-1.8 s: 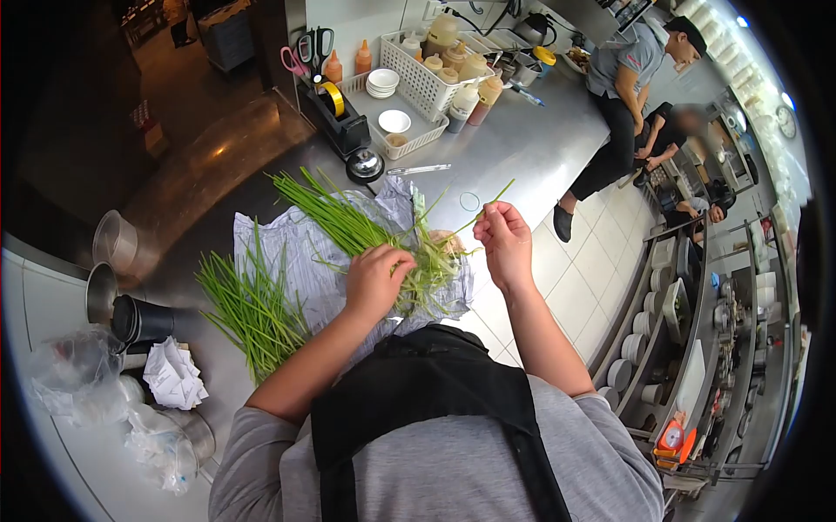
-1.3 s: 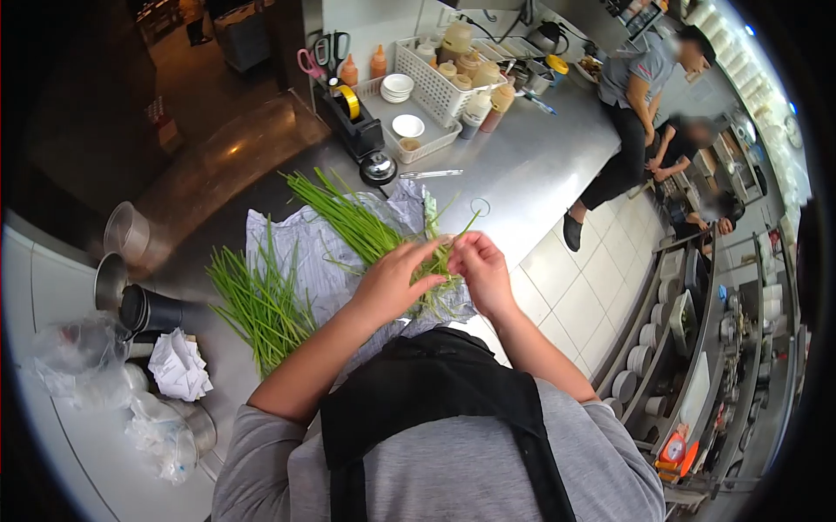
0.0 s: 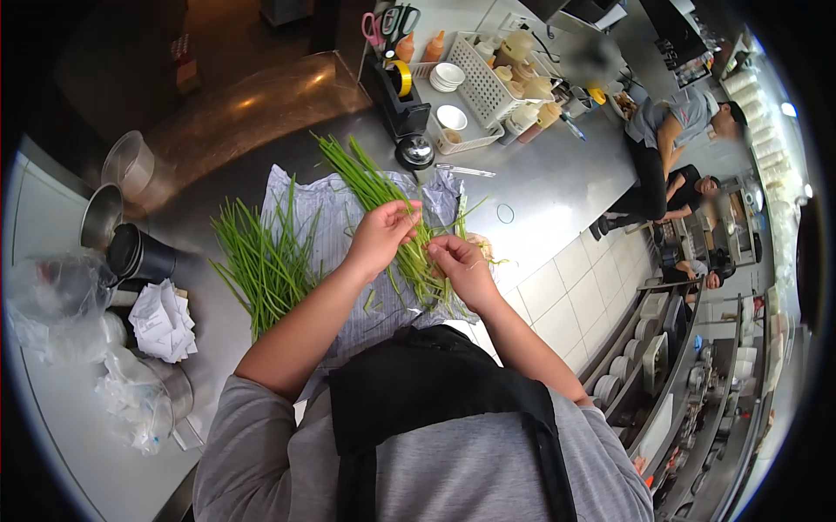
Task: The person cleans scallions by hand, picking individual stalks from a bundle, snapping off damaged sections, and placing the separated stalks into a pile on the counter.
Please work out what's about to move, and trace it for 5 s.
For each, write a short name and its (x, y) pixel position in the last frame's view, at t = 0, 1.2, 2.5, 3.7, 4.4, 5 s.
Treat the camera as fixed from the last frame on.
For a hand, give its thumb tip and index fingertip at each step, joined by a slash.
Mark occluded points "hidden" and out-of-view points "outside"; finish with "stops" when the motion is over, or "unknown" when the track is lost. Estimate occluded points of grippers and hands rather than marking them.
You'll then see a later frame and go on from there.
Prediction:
green scallion stalk: (426, 235) (495, 207) (476, 186) hidden hidden hidden
green scallion stalk: hidden hidden hidden hidden (414, 243) (445, 214)
left hand: (416, 214)/(421, 207) (461, 262)/(460, 257) (470, 212)/(476, 216) (260, 272)/(247, 259) (401, 227)/(408, 229) (433, 264)/(430, 262)
right hand: (432, 249)/(427, 248) (487, 225)/(478, 221) (452, 254)/(448, 246) (428, 250)/(428, 245) (421, 254)/(420, 252) (439, 244)/(435, 241)

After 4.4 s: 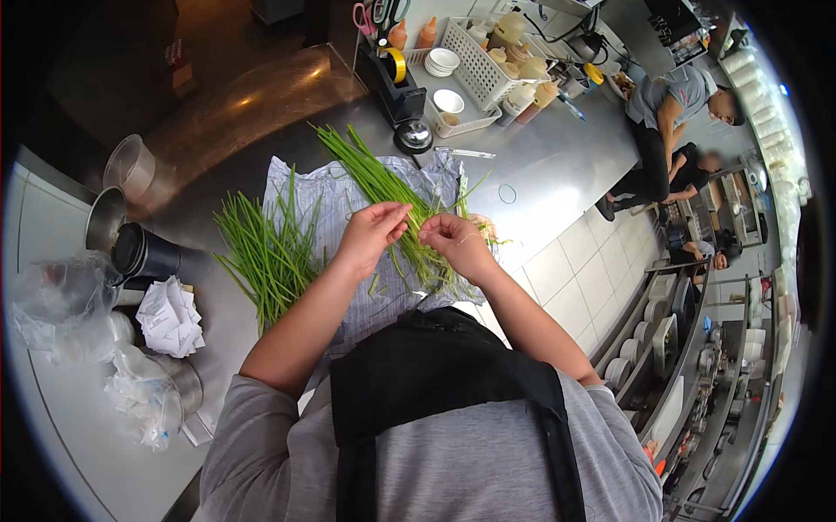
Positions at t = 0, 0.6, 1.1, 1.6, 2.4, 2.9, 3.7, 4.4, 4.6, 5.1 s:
green scallion stalk: (415, 224) (444, 193) (524, 188) (476, 194) (497, 251) (321, 257) hidden hidden hidden hidden
green scallion stalk: hidden hidden hidden hidden hidden hidden (426, 208) (455, 207) (452, 207) (450, 227)
left hand: (401, 208)/(408, 210) (435, 243)/(432, 242) (420, 266)/(415, 263) (439, 219)/(472, 204) (454, 250)/(458, 222) (322, 239)/(323, 238) (411, 230)/(409, 216) (447, 224)/(445, 223) (438, 226)/(435, 222) (442, 239)/(438, 231)
right hand: (422, 235)/(422, 233) (440, 223)/(436, 221) (506, 200)/(496, 198) (464, 240)/(458, 235) (498, 273)/(490, 272) (419, 236)/(421, 234) (438, 204)/(435, 203) (471, 222)/(466, 223) (471, 227)/(466, 227) (461, 227)/(454, 220)

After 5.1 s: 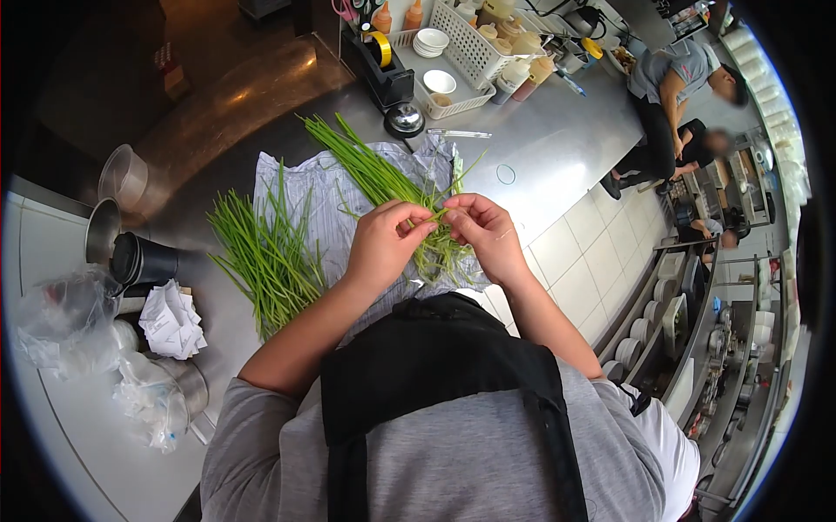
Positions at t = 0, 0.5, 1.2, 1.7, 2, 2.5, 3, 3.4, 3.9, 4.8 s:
green scallion stalk: (440, 214) (450, 210) (449, 232) (449, 235) (461, 231) (456, 239) (449, 237) hidden hidden hidden
left hand: (432, 226)/(427, 218) (426, 223)/(426, 216) (439, 235)/(440, 235) (444, 233)/(448, 239) (432, 234)/(435, 225) (455, 237)/(459, 234) (432, 222)/(437, 215) (423, 216)/(415, 212) (400, 197)/(402, 199) (405, 205)/(411, 204)
right hand: (451, 213)/(444, 207) (486, 200)/(477, 196) (458, 238)/(452, 228) (452, 242)/(452, 231) (460, 241)/(456, 232) (454, 245)/(450, 250) (457, 242)/(457, 235) (457, 223)/(454, 216) (451, 211)/(448, 206) (458, 202)/(456, 201)

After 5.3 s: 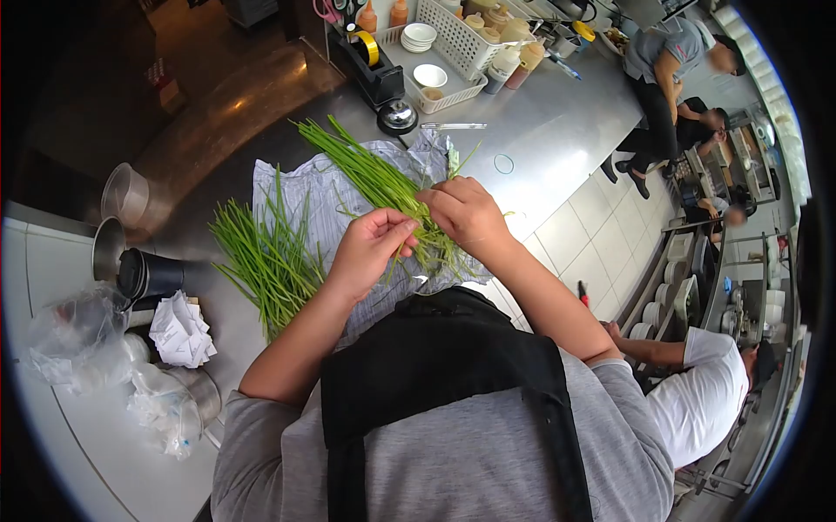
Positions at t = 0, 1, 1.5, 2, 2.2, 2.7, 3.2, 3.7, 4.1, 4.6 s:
green scallion stalk: hidden (422, 203) (450, 112) (435, 141) (417, 143) (378, 152) (272, 254) hidden hidden hidden
left hand: (410, 224)/(415, 225) (428, 190)/(424, 186) (457, 138)/(460, 139) (457, 173)/(461, 171) (448, 170)/(456, 169) (390, 190)/(402, 182) (274, 277)/(259, 252) (348, 296)/(357, 276) (271, 269)/(266, 242) (298, 247)/(290, 230)
right hand: (431, 210)/(419, 192) (448, 252)/(442, 245) (479, 240)/(475, 230) (471, 191)/(472, 186) (475, 190)/(472, 187) (455, 225)/(454, 201) (410, 216)/(409, 209) (406, 266)/(407, 267) (459, 222)/(458, 210) (403, 216)/(403, 213)

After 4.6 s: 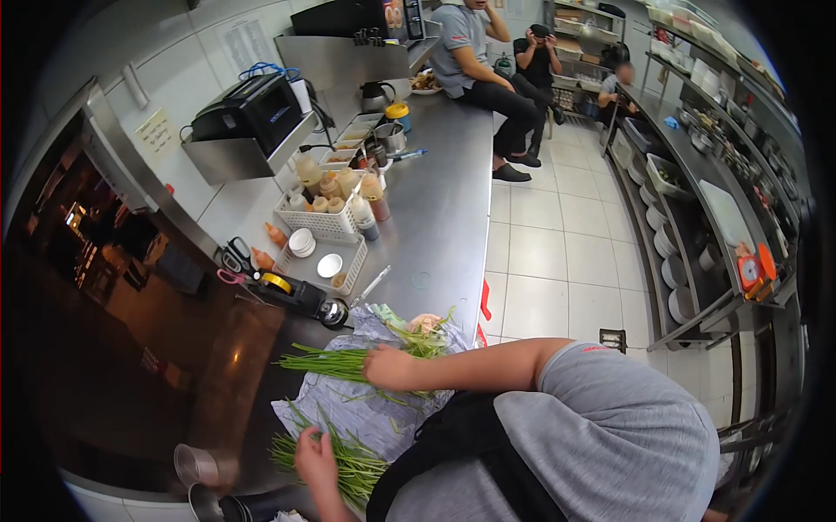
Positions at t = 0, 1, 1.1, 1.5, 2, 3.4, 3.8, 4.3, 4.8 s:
green scallion stalk: hidden (386, 366) (385, 355) (370, 352) (365, 358) (374, 361) (355, 347) (412, 326) (433, 325)
left hand: (327, 440)/(315, 433) (364, 370)/(370, 369) (355, 371)/(362, 368) (386, 356)/(392, 346) (340, 349)/(346, 340) (394, 377)/(381, 378) (375, 369)/(372, 368) (394, 387)/(398, 383) (382, 405)/(384, 403)
right hand: (376, 378)/(376, 375) (401, 367)/(401, 367) (401, 355)/(398, 354) (396, 358)/(391, 360) (405, 368)/(404, 372) (421, 350)/(419, 341) (415, 369)/(404, 351) (407, 332)/(404, 334) (442, 311)/(435, 316)

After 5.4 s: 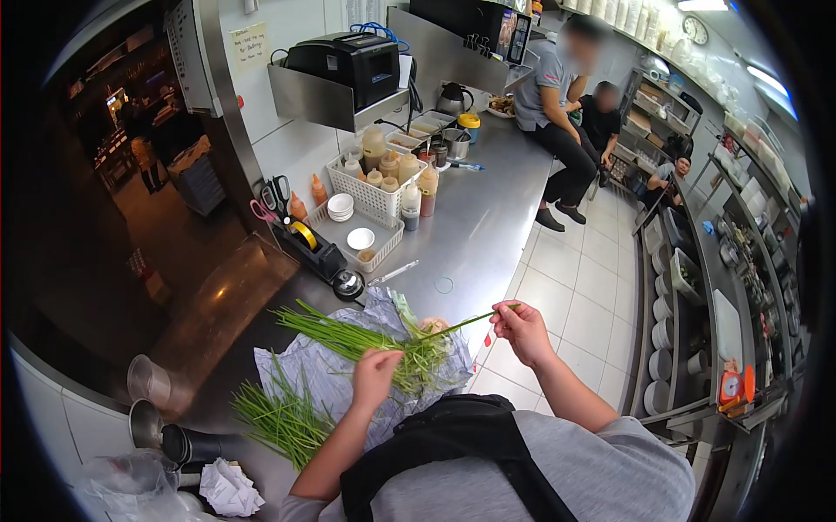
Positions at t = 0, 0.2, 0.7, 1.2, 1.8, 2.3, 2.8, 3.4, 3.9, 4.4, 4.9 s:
green scallion stalk: (457, 326) (457, 344) (407, 357) hidden hidden hidden hidden hidden hidden hidden hidden
green scallion stalk: hidden hidden hidden hidden hidden (358, 345) (321, 339) (327, 313) (356, 316) (314, 316) (389, 302)
left hand: (391, 357)/(390, 346) (414, 350)/(416, 340) (403, 377)/(411, 378) (276, 438)/(254, 412) (285, 427)/(275, 412) (367, 353)/(374, 352) (338, 341)/(342, 336) (362, 343)/(362, 334) (362, 347)/(359, 343) (340, 342)/(338, 338) (319, 352)/(319, 350)
right hand: (503, 306)/(494, 309) (493, 313)/(482, 319) (415, 337)/(405, 344) (372, 359)/(372, 355) (375, 362)/(374, 356) (374, 354)/(375, 350) (402, 344)/(404, 341) (377, 344)/(377, 337) (371, 357)/(374, 355) (379, 326)/(378, 328) (384, 312)/(384, 314)

